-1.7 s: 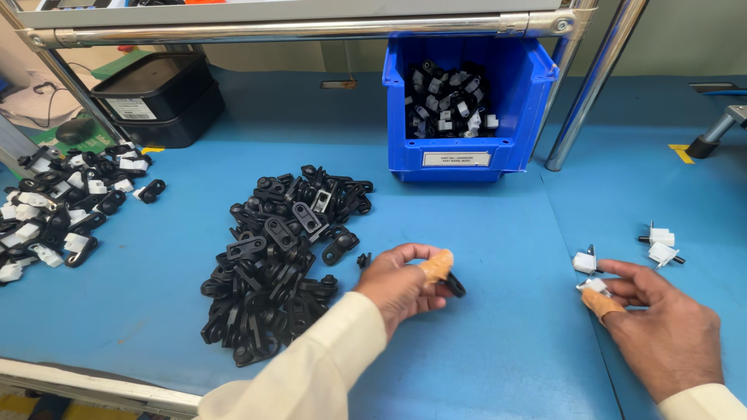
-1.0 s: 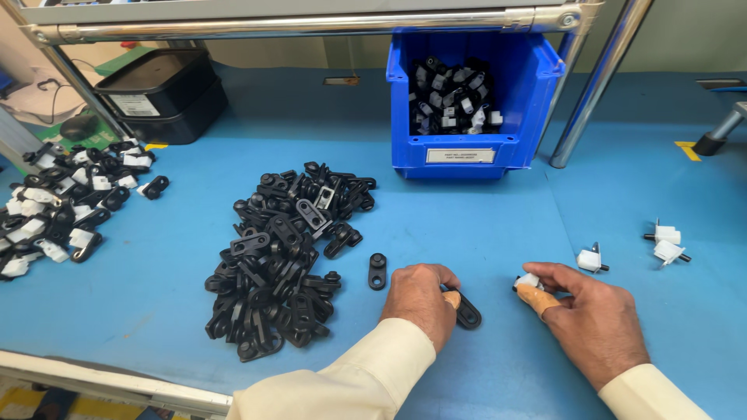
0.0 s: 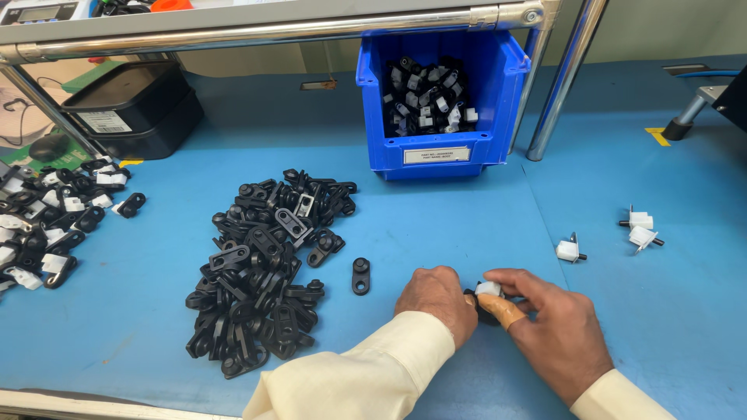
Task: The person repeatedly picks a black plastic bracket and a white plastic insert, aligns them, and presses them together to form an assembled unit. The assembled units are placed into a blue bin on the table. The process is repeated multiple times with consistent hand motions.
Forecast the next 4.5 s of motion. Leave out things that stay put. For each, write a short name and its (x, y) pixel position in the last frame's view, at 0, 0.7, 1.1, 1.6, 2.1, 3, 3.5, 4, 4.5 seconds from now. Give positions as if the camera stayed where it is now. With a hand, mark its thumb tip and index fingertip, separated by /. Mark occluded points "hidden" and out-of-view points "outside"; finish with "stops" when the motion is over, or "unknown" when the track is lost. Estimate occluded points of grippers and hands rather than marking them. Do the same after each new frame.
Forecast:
black plastic bracket: (482, 309) (474, 301) (469, 297) (481, 309) (477, 307) (470, 296) (460, 293) (462, 298) (464, 291)
white plastic insert: (488, 289) (479, 292) (478, 286) (476, 287) (477, 282) (479, 296) (456, 285) (457, 295) (460, 288)
left hand: (470, 299)/(452, 302) (462, 292)/(456, 292) (464, 322)/(460, 317) (466, 307)/(461, 311) (453, 295)/(465, 307) (483, 317)/(457, 290) (465, 304)/(455, 274) (468, 308)/(456, 282) (467, 303)/(458, 282)
right hand: (494, 305)/(491, 266) (484, 299)/(473, 275) (502, 307)/(475, 269) (483, 287)/(470, 278) (488, 292)/(472, 271) (488, 284)/(476, 285) (484, 272)/(480, 296) (494, 290)/(477, 293) (500, 296)/(481, 291)

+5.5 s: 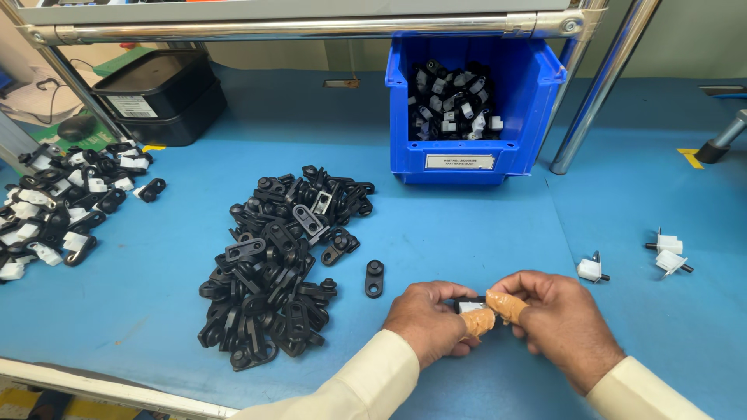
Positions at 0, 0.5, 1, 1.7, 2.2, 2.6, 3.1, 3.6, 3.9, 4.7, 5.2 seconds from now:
black plastic bracket: (473, 306) (494, 296) (488, 282) (487, 292) (489, 293) (486, 292) (480, 290) (497, 295) (496, 299) hidden hidden
white plastic insert: (472, 308) (494, 293) (488, 277) (488, 290) (490, 291) (486, 288) (480, 287) (497, 290) (496, 295) hidden hidden
black plastic bracket: (373, 279) (373, 279) (373, 279) (373, 279) (373, 279) (373, 279) (373, 279) (373, 279) (373, 279) (373, 279) (387, 267)
white plastic insert: (589, 270) (589, 270) (589, 270) (589, 270) (589, 270) (589, 270) (589, 270) (589, 270) (589, 270) (599, 269) (605, 290)
left hand: (468, 324)/(474, 297) (481, 304)/(486, 303) (476, 297)/(488, 291) (485, 311)/(484, 304) (489, 308)/(483, 304) (474, 309)/(481, 303) (474, 304)/(477, 302) (486, 304)/(486, 297) (491, 318)/(482, 294) (369, 268)/(367, 253) (393, 277)/(380, 263)
right hand: (499, 300)/(495, 301) (524, 271)/(508, 280) (519, 300)/(500, 288) (523, 294)/(499, 288) (504, 272)/(497, 284) (507, 277)/(503, 294) (532, 310)/(505, 281) (514, 288)/(497, 280) (521, 283)/(510, 284) (611, 258)/(604, 244) (632, 301)/(610, 277)

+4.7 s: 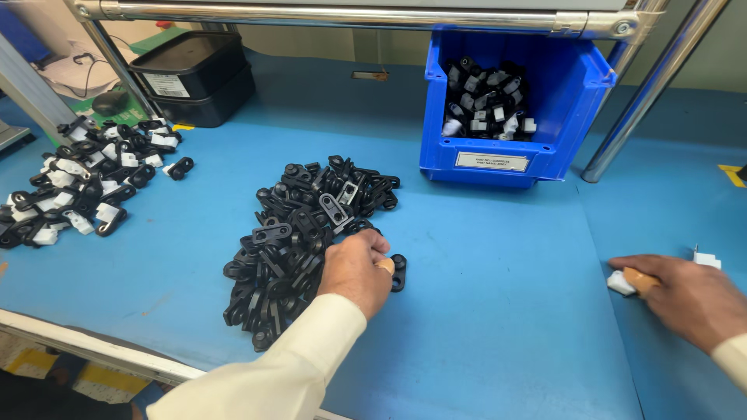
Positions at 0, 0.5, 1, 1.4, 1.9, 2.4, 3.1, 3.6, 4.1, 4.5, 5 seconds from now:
black plastic bracket: (397, 272) (408, 262) (458, 297) (454, 302) (496, 311) (519, 319) (514, 316) (508, 308) (502, 301) (497, 296) (509, 311)
white plastic insert: (621, 282) (626, 304) (655, 335) (560, 290) (552, 290) (546, 288) (525, 302) (516, 305) (506, 299) stops
left hand: (387, 262)/(386, 246) (410, 273)/(398, 258) (452, 292)/(454, 281) (440, 295)/(436, 282) (486, 299)/(472, 299) (507, 305)/(491, 304) (499, 316)/(490, 308) (484, 303)/(490, 316) (487, 303)/(481, 300) (485, 317)/(483, 312) (487, 302)/(491, 314)
right hand: (635, 272)/(628, 257) (653, 317)/(633, 291) (660, 346)/(664, 320) (548, 299)/(559, 274) (543, 299)/(559, 274) (546, 301)/(551, 277) (527, 316)/(534, 287) (519, 320)/(515, 291) (507, 309)/(505, 280) (527, 308)/(501, 282) (510, 297)/(500, 283)

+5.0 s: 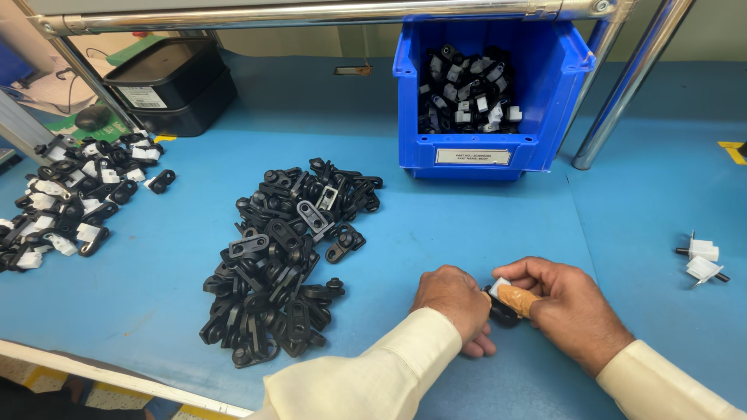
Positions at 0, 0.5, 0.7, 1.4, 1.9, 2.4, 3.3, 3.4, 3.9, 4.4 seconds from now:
black plastic bracket: (501, 309) (498, 306) (491, 295) (486, 298) (485, 302) (486, 298) (489, 300) (489, 296) (483, 302) (497, 316)
white plastic insert: (500, 288) (505, 285) (507, 286) (488, 296) (490, 304) (501, 295) (501, 305) (499, 301) (484, 299) (492, 311)
left hand: (480, 299)/(485, 312) (472, 286)/(469, 272) (497, 322)/(486, 281) (497, 317)/(476, 281) (500, 325)/(488, 293) (495, 326)/(484, 279) (503, 317)/(480, 287) (502, 317)/(477, 304) (488, 318)/(466, 277) (504, 331)/(496, 296)
right hand: (504, 292)/(494, 278) (501, 295)/(505, 274) (509, 298)/(508, 278) (508, 288)/(507, 299) (526, 315)/(503, 308) (502, 303)/(499, 291) (511, 295)/(510, 295) (513, 293)/(508, 292) (525, 286)/(510, 296) (515, 307)/(510, 317)

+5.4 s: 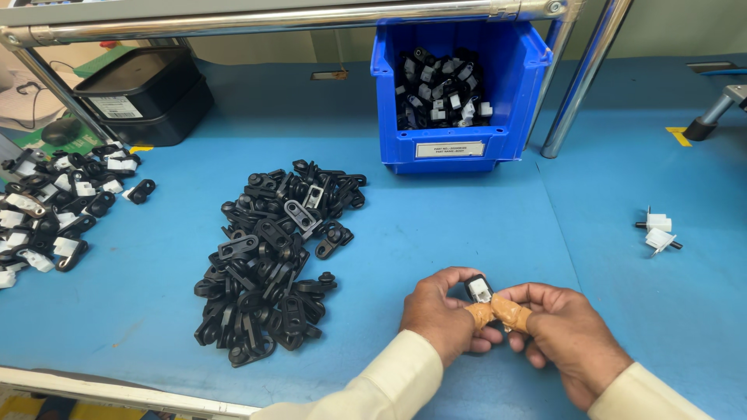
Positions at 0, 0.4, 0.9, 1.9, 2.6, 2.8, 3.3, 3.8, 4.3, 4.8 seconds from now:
black plastic bracket: (481, 293) (474, 275) (466, 273) (496, 269) (493, 267) (490, 266) (493, 274) (495, 281) (494, 280) (491, 285)
white plastic insert: (480, 291) (473, 274) (470, 269) (497, 266) (493, 262) (490, 262) (495, 271) (497, 276) (497, 275) (496, 284)
left hand: (486, 308)/(479, 279) (476, 295)/(463, 264) (481, 285)/(463, 266) (487, 282)/(498, 276) (486, 281)/(490, 274) (484, 281)/(490, 275) (492, 281)/(489, 282) (490, 292)/(486, 285) (489, 290)/(488, 285) (496, 305)/(486, 281)
right hand: (511, 311)/(495, 305) (511, 312)/(494, 296) (510, 283)/(494, 277) (515, 268)/(508, 274) (519, 277)/(505, 270) (521, 261)/(506, 279) (533, 277)/(511, 268) (519, 266)/(503, 265) (523, 284)/(507, 255) (517, 272)/(502, 270)

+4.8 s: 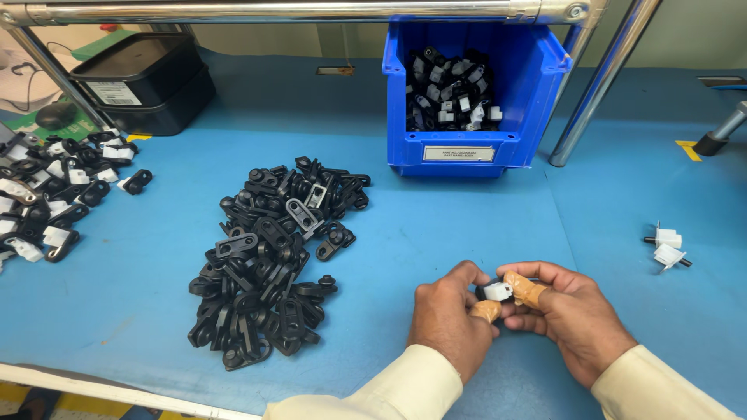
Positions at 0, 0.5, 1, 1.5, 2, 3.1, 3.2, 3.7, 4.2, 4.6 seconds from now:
white plastic insert: (497, 292) (479, 78) hidden hidden hidden hidden hidden hidden hidden hidden
black plastic bracket: (301, 213) (301, 213) (301, 213) (301, 213) (309, 219) (456, 288) (472, 305) (502, 313) (487, 312) (494, 317)
white plastic insert: (669, 255) (660, 267) (654, 274) (567, 276) (526, 281) (535, 276) (534, 276) (509, 289) (494, 297) (492, 301)
left hand: (497, 314)/(488, 289) (461, 321)/(460, 306) (457, 322)/(458, 310) (432, 302)/(435, 300) (301, 211)/(317, 193) (464, 299)/(450, 293) (471, 296)/(455, 295) (482, 303)/(474, 305) (467, 306)/(472, 318) (464, 303)/(469, 307)
right hand: (518, 281)/(504, 277) (554, 147)/(543, 138) (647, 290)/(640, 264) (572, 288)/(573, 272) (523, 289)/(533, 279) (528, 287)/(535, 259) (529, 285)/(541, 260) (512, 304)/(512, 280) (499, 315)/(502, 278) (512, 311)/(493, 282)

